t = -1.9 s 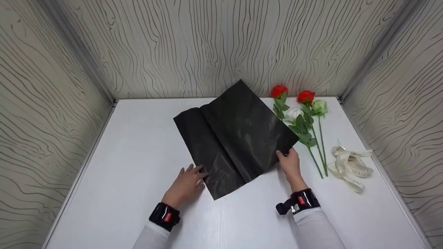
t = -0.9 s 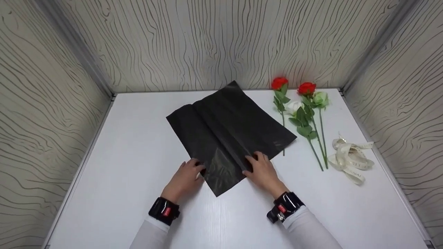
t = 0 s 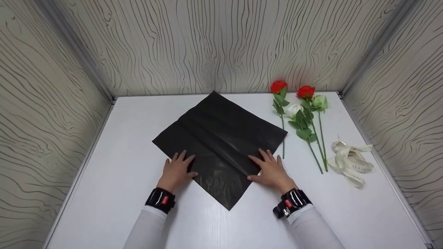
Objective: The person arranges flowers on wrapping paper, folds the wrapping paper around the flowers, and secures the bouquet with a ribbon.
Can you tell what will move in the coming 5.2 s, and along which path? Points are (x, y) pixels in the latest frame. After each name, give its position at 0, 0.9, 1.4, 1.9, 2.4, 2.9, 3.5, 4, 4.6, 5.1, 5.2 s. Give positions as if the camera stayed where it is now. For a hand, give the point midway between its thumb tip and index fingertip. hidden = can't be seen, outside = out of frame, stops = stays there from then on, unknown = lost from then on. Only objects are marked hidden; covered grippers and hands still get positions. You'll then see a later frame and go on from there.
black wrapping paper: (221, 145) (221, 146) (221, 146) (226, 149) (232, 152) stops
red rose: (280, 111) (280, 111) (280, 111) (278, 104) (238, 101) (227, 112) stops
right hand: (254, 172) (274, 156) (291, 161) (284, 153) (252, 155) (239, 158) (237, 159) (259, 149) (317, 162) (315, 159) (313, 155)

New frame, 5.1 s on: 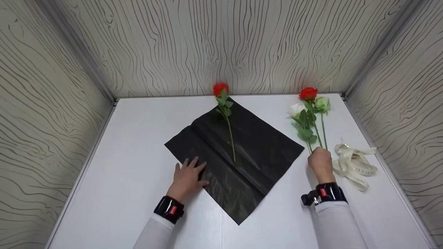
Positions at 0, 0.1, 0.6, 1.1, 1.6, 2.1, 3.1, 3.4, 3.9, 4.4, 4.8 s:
white rose: (305, 131) (304, 127) (273, 114) (240, 124) (236, 124) stops
right hand: (318, 162) (316, 157) (278, 143) (248, 149) (242, 149) (241, 148) (316, 143) (325, 156) (326, 158) (324, 161) (324, 163)

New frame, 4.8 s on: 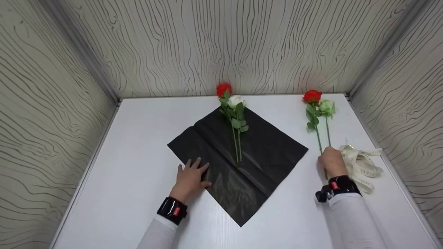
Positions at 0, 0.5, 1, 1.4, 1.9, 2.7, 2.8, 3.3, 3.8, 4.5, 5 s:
red rose: (316, 124) (302, 101) (251, 87) (231, 107) (226, 113) (220, 116) stops
right hand: (328, 164) (311, 146) (260, 135) (242, 145) (239, 151) (237, 152) (240, 149) (283, 135) (322, 160) (335, 170) (333, 168)

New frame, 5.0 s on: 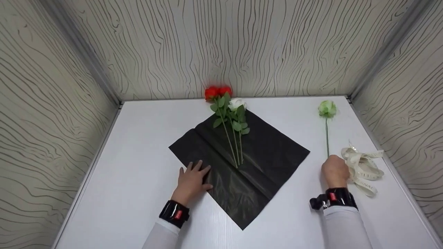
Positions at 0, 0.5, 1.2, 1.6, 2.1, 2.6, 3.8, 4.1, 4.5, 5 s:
pale green rose: (327, 131) (302, 110) (238, 118) (234, 120) stops
right hand: (335, 171) (303, 153) (249, 154) (245, 158) (246, 156) (271, 173) (279, 187) (279, 187) (278, 185) (279, 179)

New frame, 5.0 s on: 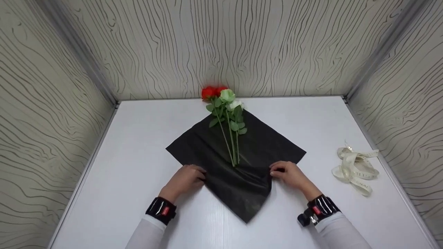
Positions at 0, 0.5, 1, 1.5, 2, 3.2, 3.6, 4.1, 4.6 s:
black wrapping paper: (236, 157) (236, 151) (236, 148) (235, 150) stops
left hand: (210, 186) (206, 176) (204, 173) (202, 174) (204, 170) (228, 189) (228, 190) unknown
right hand: (275, 179) (276, 189) (279, 180) (281, 179) (281, 171) (278, 168) (274, 163) (236, 190) (252, 191)

